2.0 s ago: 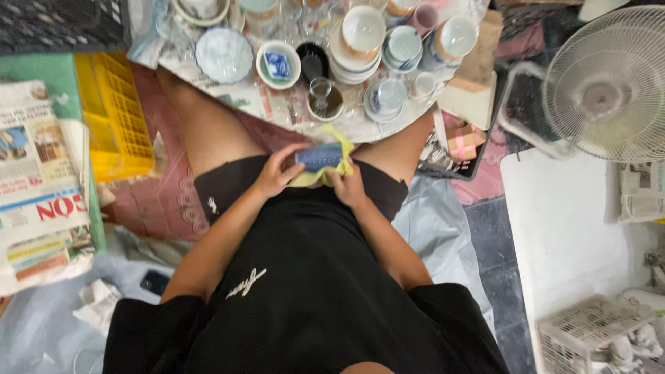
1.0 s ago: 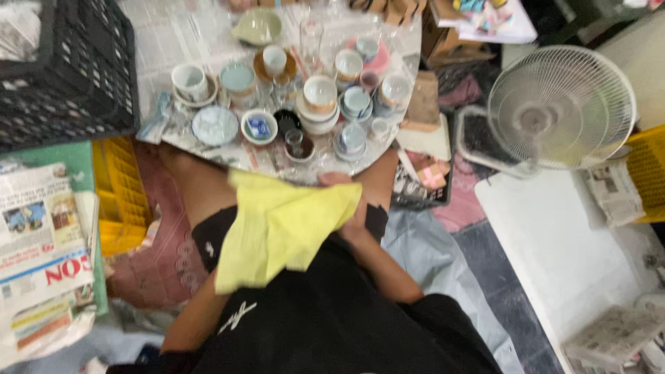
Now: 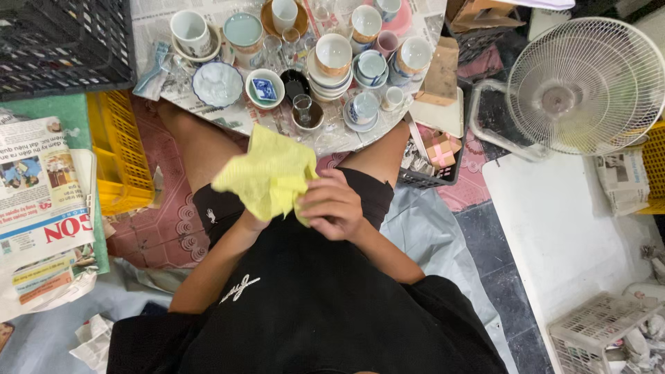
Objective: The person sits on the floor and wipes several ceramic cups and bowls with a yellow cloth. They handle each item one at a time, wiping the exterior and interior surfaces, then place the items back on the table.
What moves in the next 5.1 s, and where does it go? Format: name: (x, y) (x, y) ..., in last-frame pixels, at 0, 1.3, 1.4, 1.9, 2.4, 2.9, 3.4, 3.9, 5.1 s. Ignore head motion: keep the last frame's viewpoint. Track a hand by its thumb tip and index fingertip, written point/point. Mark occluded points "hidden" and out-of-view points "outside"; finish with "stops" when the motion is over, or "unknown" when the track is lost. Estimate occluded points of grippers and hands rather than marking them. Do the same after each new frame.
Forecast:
blue ceramic cup: hidden (343, 166) (350, 166) (313, 191) (297, 175) (286, 191) (283, 176) (292, 192) (294, 173)
yellow cloth: (270, 175) (324, 172) (329, 169) (312, 213) (290, 210) (292, 214) (299, 197) (299, 197) (317, 175)
left hand: (273, 180)/(285, 156) (303, 200)/(305, 174) (293, 185)/(294, 167) (263, 177)/(264, 165) (270, 188)/(281, 179) (277, 211)/(271, 202) (278, 198)/(276, 190) (286, 194)/(290, 192) (281, 190)/(277, 159)
right hand: (308, 221)/(305, 210) (349, 187)/(333, 152) (360, 182)/(335, 147) (330, 195)/(303, 178) (290, 221)/(288, 178) (282, 218)/(288, 174) (290, 196)/(308, 162) (296, 194)/(305, 181) (330, 165)/(324, 158)

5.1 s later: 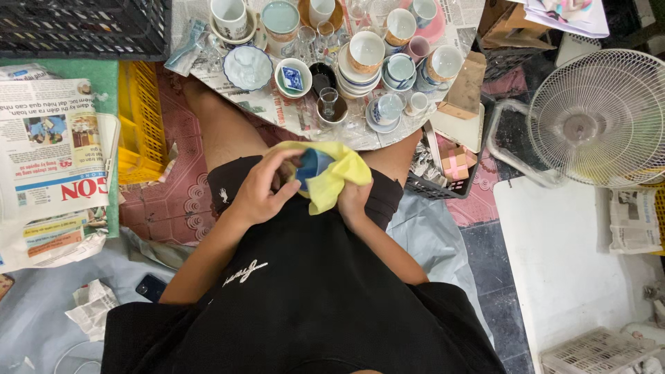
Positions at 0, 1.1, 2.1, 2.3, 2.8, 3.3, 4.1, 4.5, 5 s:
blue ceramic cup: (313, 169) (302, 177) (308, 179) (307, 179) (299, 189) (307, 182) (290, 194) (300, 181) (312, 196)
yellow cloth: (334, 175) (321, 182) (328, 181) (329, 181) (320, 174) (329, 173) (307, 203) (318, 190) (297, 226)
left hand: (301, 183)/(299, 153) (299, 199)/(299, 162) (301, 186)/(294, 158) (305, 192)/(297, 160) (310, 198)/(319, 169) (305, 206)/(308, 161) (303, 224)/(310, 169) (319, 202)/(310, 156) (300, 222)/(308, 167)
right hand: (347, 166)/(341, 159) (340, 177)/(329, 165) (345, 180)/(338, 167) (343, 180)/(335, 168) (334, 169)/(323, 164) (341, 163)/(330, 155) (294, 226)/(289, 195) (297, 201)/(305, 169) (310, 232)/(293, 194)

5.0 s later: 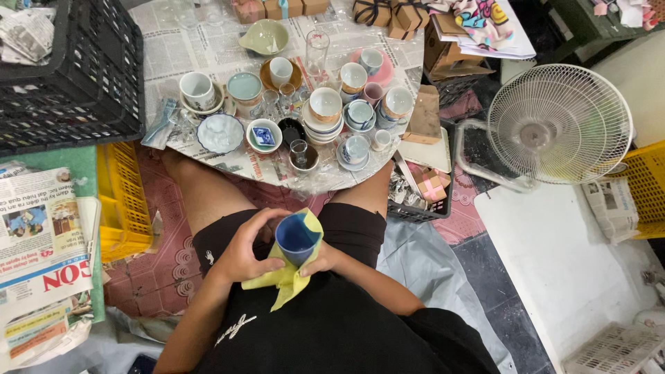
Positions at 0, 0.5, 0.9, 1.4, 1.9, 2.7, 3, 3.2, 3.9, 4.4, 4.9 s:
blue ceramic cup: (297, 239) (288, 242) (290, 224) (283, 224) (280, 224) (275, 213) (283, 208) (284, 210) (281, 235) (293, 222) (276, 198)
yellow cloth: (288, 270) (288, 270) (304, 235) (295, 228) (292, 227) (292, 229) (302, 222) (298, 222) (297, 235) (283, 236) (288, 196)
left hand: (287, 266)/(288, 213) (287, 270)/(292, 218) (299, 247)/(283, 205) (299, 234)/(271, 217) (292, 233)/(281, 209) (275, 225)/(271, 203) (285, 224)/(277, 194) (288, 227)/(290, 202) (284, 224)/(301, 218) (287, 230)/(297, 221) (274, 202)/(275, 190)
right hand: (301, 274)/(279, 239) (292, 277)/(276, 238) (288, 242)/(287, 215) (290, 241)/(290, 211) (278, 243)/(283, 207) (299, 222)/(292, 214) (307, 210)/(298, 197) (303, 215)/(299, 188) (302, 228)/(308, 218) (294, 250)/(301, 238) (290, 211)/(295, 203)

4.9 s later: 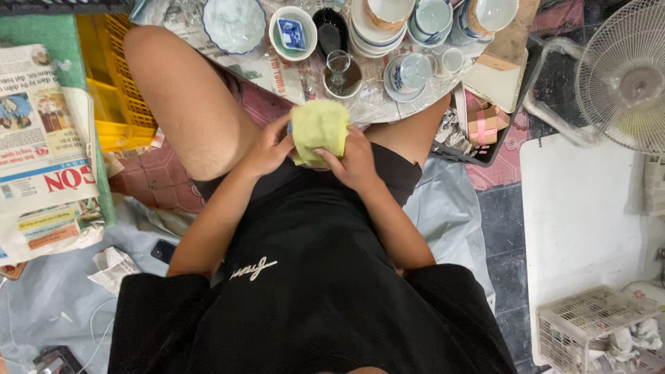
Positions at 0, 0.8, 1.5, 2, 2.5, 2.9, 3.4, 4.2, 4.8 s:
blue ceramic cup: (303, 130) (316, 131) (311, 135) (314, 141) (321, 132) (327, 133) (324, 132) (321, 138) (304, 137)
yellow cloth: (319, 132) (338, 134) (328, 140) (333, 135) (331, 145) (337, 146) (338, 140) (340, 139) (326, 165)
left hand: (300, 133)/(304, 115) (293, 123)/(309, 119) (304, 135)/(310, 121) (316, 158)/(316, 126) (302, 129)/(310, 128) (313, 142)/(316, 123) (307, 134)/(317, 121) (315, 157)/(321, 123) (301, 143)/(311, 132)
right hand: (317, 152)/(326, 143) (331, 150)/(331, 139) (322, 155)/(321, 143) (325, 154)/(324, 141) (322, 161)/(324, 148) (331, 156)/(332, 144) (331, 152)/(333, 142) (338, 150)/(340, 136) (354, 170)/(356, 111)

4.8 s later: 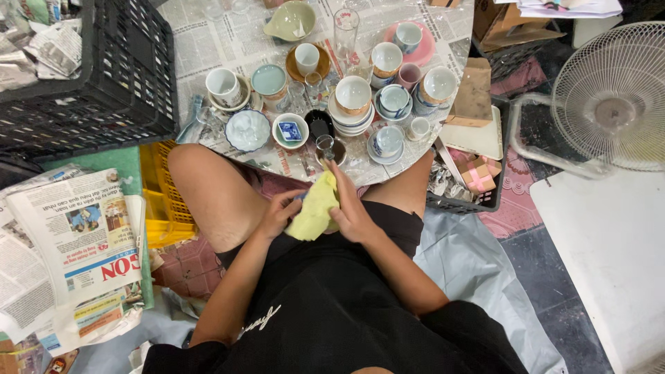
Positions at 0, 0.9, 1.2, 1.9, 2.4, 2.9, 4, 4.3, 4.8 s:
blue ceramic cup: (304, 198) hidden hidden hidden (299, 203) (304, 198) (316, 193) (326, 196) (325, 206)
yellow cloth: (315, 208) (295, 211) (306, 202) (293, 205) (311, 206) (317, 180) (317, 218) (319, 221) (317, 227)
left hand: (302, 203)/(310, 194) (290, 207)/(300, 195) (288, 204)/(303, 194) (293, 210)/(300, 197) (305, 214)/(303, 192) (305, 216)/(301, 184) (305, 212)/(303, 183) (295, 199)/(307, 191) (304, 202)/(313, 214)
right hand: (335, 206)/(333, 164) (312, 189)/(299, 164) (327, 172)/(342, 159) (303, 214)/(291, 182) (312, 195)/(315, 179) (320, 201)/(343, 177) (331, 193)/(331, 207) (338, 201)/(333, 205) (322, 220)/(323, 211)

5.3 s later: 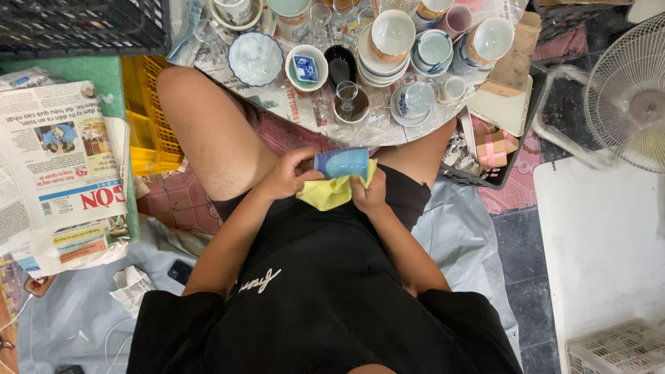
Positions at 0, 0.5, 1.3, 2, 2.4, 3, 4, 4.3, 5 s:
blue ceramic cup: (342, 163) (342, 163) (342, 158) (339, 158) (333, 146) (326, 160) (329, 153) (327, 157) (335, 150)
yellow cloth: (331, 190) (333, 191) (336, 185) (334, 187) (337, 164) (334, 176) (337, 162) (334, 169) (335, 160)
left hand: (324, 177)/(325, 163) (312, 150)/(324, 171) (328, 175)/(329, 147) (325, 179)/(328, 150) (319, 158)/(324, 137) (322, 180)/(324, 145) (308, 158)/(320, 143) (312, 160)/(323, 146) (320, 169)/(323, 143)
right hand: (352, 172)/(348, 169) (354, 173)/(351, 171) (356, 164)/(353, 167) (354, 169)/(350, 165) (361, 175)/(364, 131) (343, 145)/(340, 124) (359, 149)/(372, 147) (350, 163)/(356, 150) (337, 163)/(339, 164)

